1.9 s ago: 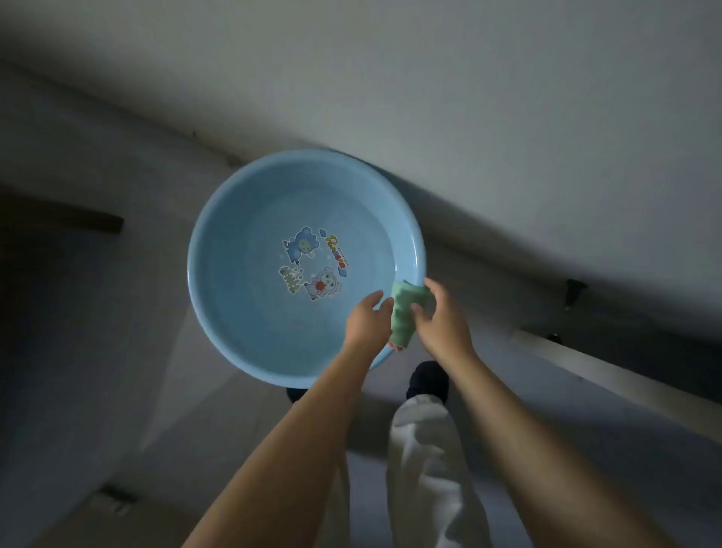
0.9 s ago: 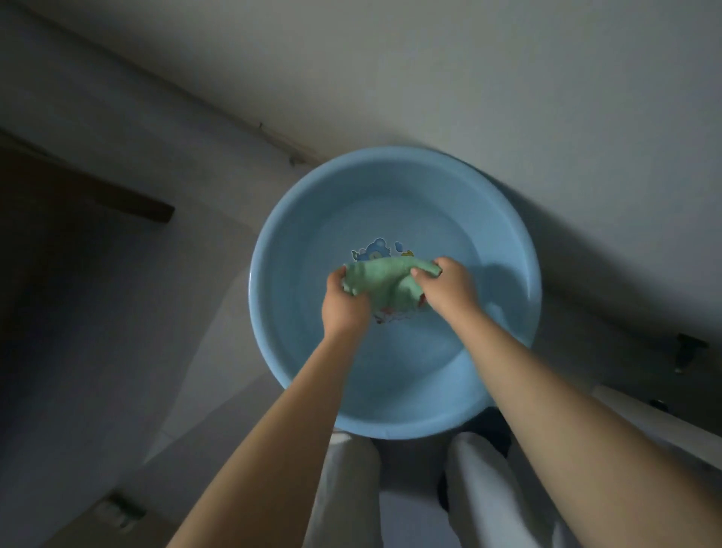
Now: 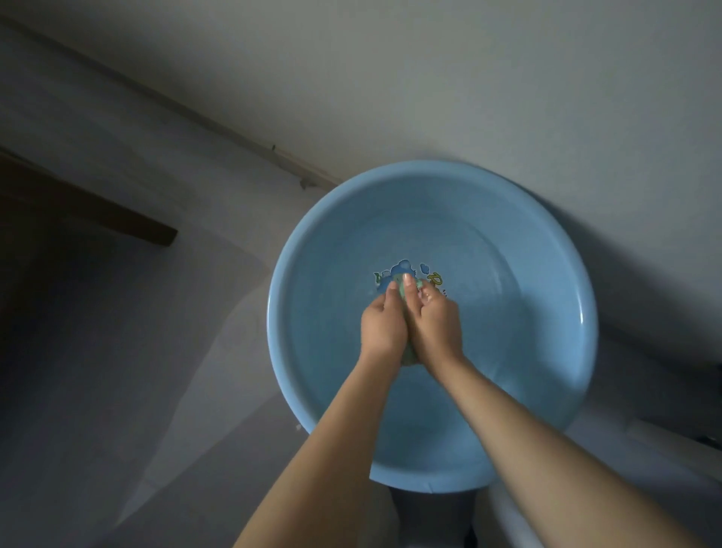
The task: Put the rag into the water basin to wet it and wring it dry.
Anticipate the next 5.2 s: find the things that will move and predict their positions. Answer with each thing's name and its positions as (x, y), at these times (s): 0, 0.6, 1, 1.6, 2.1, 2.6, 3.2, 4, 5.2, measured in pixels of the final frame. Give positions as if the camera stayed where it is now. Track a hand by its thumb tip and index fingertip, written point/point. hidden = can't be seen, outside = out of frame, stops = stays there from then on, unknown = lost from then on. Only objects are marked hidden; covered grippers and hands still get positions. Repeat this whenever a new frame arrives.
green and pink rag: (407, 320) (403, 314) (413, 301) (406, 317) (414, 312) (430, 316) (440, 311) (428, 294) (434, 283)
left hand: (397, 283)/(416, 300) (381, 278)/(373, 273) (394, 256)/(413, 280) (386, 281)/(396, 286) (394, 278)/(399, 310) (416, 295)/(422, 272) (433, 303)/(436, 288) (410, 255)/(419, 289) (416, 245)/(412, 292)
right hand: (406, 275)/(406, 305) (418, 285)/(416, 297) (420, 253)/(409, 284) (413, 280)/(402, 290) (429, 270)/(419, 290) (427, 281)/(416, 288) (465, 288)/(454, 291) (435, 259)/(432, 276) (439, 234)/(435, 261)

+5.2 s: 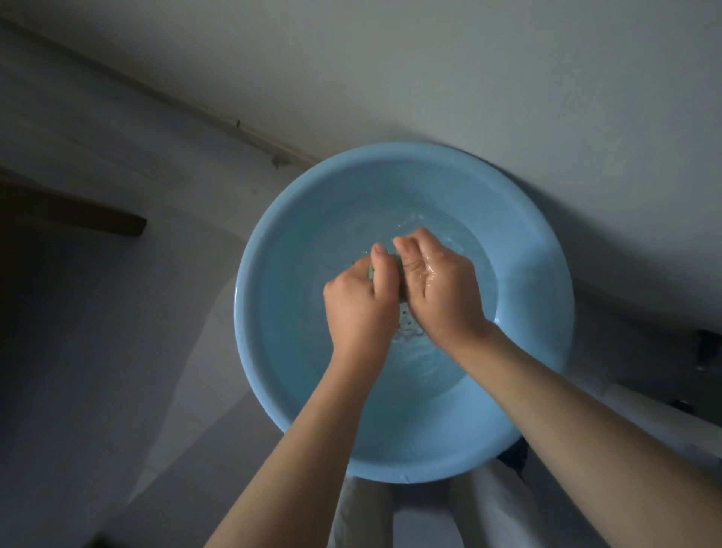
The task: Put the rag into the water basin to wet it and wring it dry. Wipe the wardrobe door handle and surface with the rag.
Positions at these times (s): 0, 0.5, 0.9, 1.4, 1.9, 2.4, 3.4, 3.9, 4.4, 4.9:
left hand: (379, 243)/(376, 296) (403, 274)/(394, 252) (372, 237)/(376, 296) (384, 261)/(388, 301) (375, 257)/(397, 278) unknown
right hand: (402, 233)/(402, 257) (397, 237)/(395, 274) (402, 226)/(410, 269) (385, 229)/(399, 257) (407, 245)/(404, 259) unknown

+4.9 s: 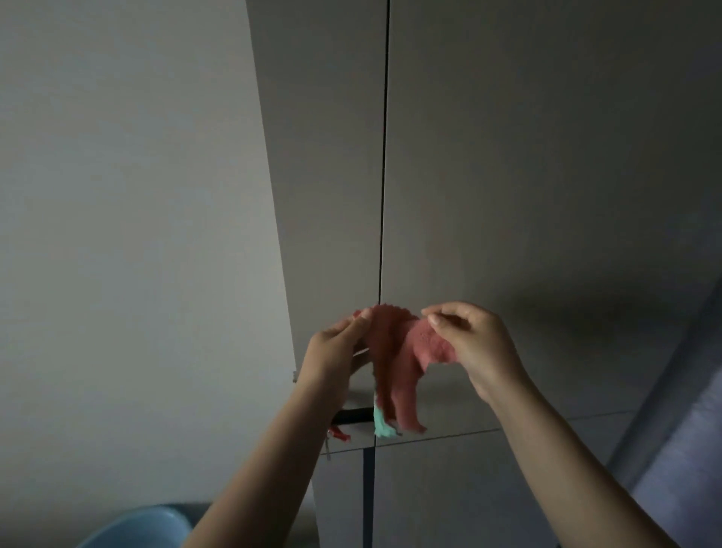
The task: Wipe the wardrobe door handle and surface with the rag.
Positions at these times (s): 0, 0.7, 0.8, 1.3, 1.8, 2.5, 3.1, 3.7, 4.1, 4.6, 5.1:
green and pink rag: (400, 359) (394, 335) (389, 337) (377, 357) (391, 368) (360, 410) (378, 413) (380, 419) (373, 417) (378, 421) (372, 425)
pale door with black lever handles: (479, 260) (479, 260) (479, 260) (479, 260) (479, 260) (479, 260) (479, 260) (479, 260) (407, 313) (404, 329) (408, 331)
left hand: (372, 310)/(385, 315) (396, 301)/(397, 280) (386, 296)/(394, 292) (385, 349)/(394, 343) (321, 382)/(331, 379) (329, 402)/(330, 409) (328, 404)/(329, 410) (323, 403)/(315, 413) (311, 341)/(303, 326) (305, 341)/(305, 324) (310, 348)/(306, 333)
right hand: (427, 315)/(422, 313) (456, 255)/(413, 265) (416, 291)/(405, 290) (409, 332)/(365, 333) (397, 351)/(388, 347) (340, 394)/(347, 417) (366, 393)/(374, 417) (360, 395)/(369, 429) (351, 399)/(355, 428) (345, 398)/(347, 428) (334, 403)/(345, 426)

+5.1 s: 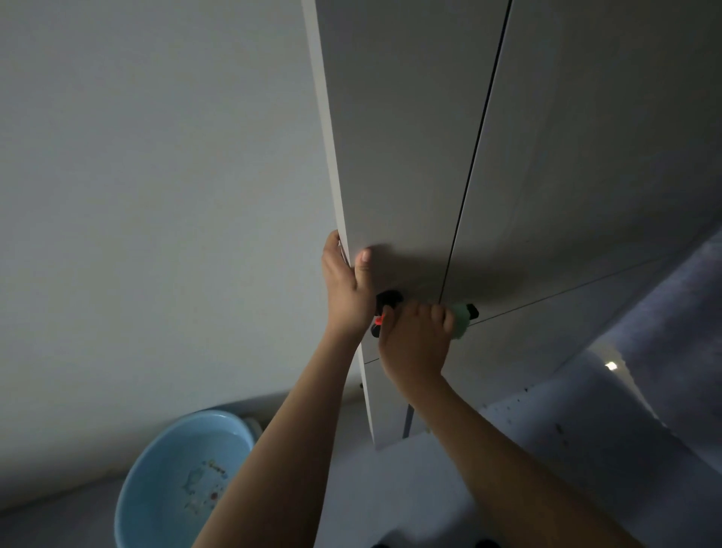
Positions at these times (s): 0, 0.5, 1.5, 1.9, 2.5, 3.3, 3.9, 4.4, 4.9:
green and pink rag: (444, 322) (447, 322) (454, 341) (458, 344) (471, 355) (481, 406) (508, 455) (536, 507) (546, 516)
pale door with black lever handles: (493, 206) (495, 207) (496, 196) (496, 197) (499, 212) (531, 254) (558, 284) (582, 284) (601, 296)
left hand: (367, 246)/(357, 227) (369, 244)/(356, 222) (368, 249)/(348, 229) (369, 250)/(349, 230) (379, 265)/(354, 241) (442, 346)/(393, 307) (509, 414)/(446, 374) (542, 435)/(474, 393) (562, 457)/(492, 421)
right hand: (395, 306)/(408, 327) (393, 304)/(406, 326) (446, 286)/(448, 318) (438, 290)/(446, 318) (462, 291)/(464, 328) (525, 370)/(487, 376) unknown

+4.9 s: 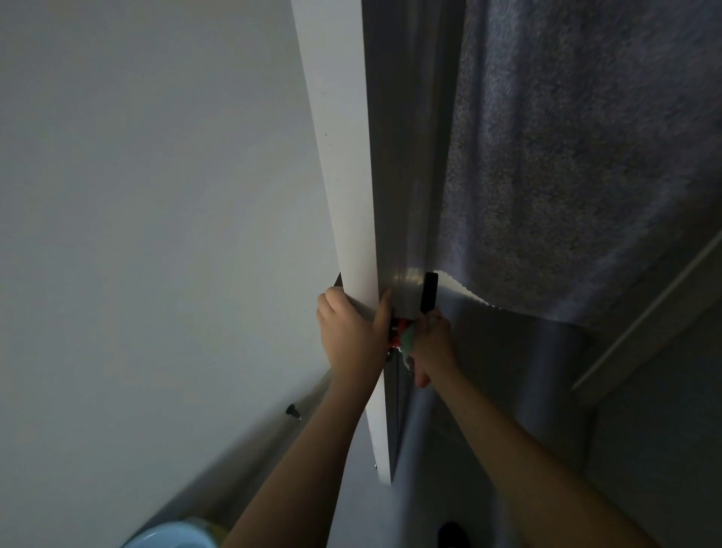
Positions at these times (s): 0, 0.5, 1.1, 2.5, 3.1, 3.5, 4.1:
green and pink rag: (415, 349) (408, 338) (399, 305) (369, 338) (406, 345) (490, 369) (583, 365)
pale door with black lever handles: (380, 215) (371, 209) (350, 208) (343, 220) (360, 224) (442, 228) (529, 207)
left hand: (387, 291)/(351, 302) (371, 284)/(340, 307) (337, 281)/(316, 299) (323, 276)/(300, 300) (360, 296)/(332, 301) (442, 330)/(425, 314) (480, 301)/(490, 295)
right hand: (418, 317)/(419, 319) (411, 295)/(414, 299) (400, 274)/(400, 281) (365, 310)/(386, 310) (403, 316)/(411, 316) (505, 339)/(508, 332) (605, 352)/(619, 337)

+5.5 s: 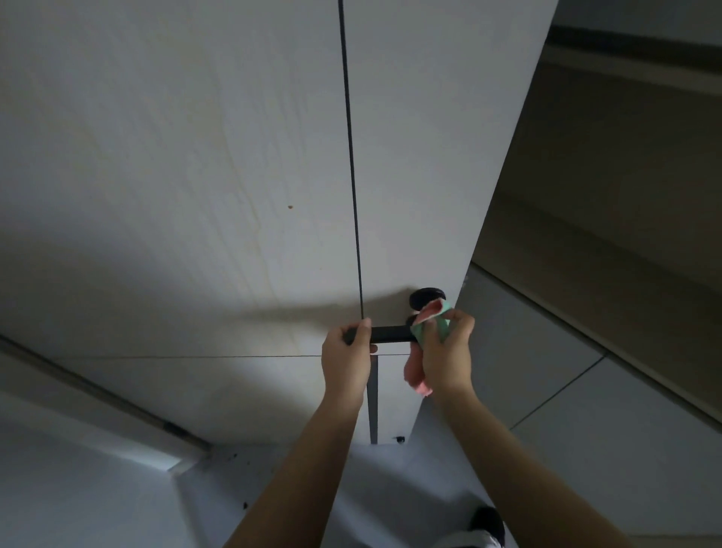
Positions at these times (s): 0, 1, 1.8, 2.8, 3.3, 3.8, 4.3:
green and pink rag: (426, 340) (422, 344) (422, 337) (440, 311) (383, 338) (374, 330) (367, 343)
pale door with black lever handles: (305, 220) (304, 221) (303, 224) (297, 227) (290, 227) (281, 230) (290, 229)
left hand: (364, 317)/(363, 325) (361, 317)/(363, 325) (363, 318)/(365, 327) (348, 324)/(357, 328) (325, 333)/(351, 334) (340, 335)/(347, 334) (350, 334)/(356, 337)
right hand: (431, 320)/(440, 314) (428, 314)/(438, 321) (427, 308)/(442, 314) (413, 319)/(419, 315) (371, 319)/(380, 320) (367, 319)/(377, 320) (368, 343)/(363, 331)

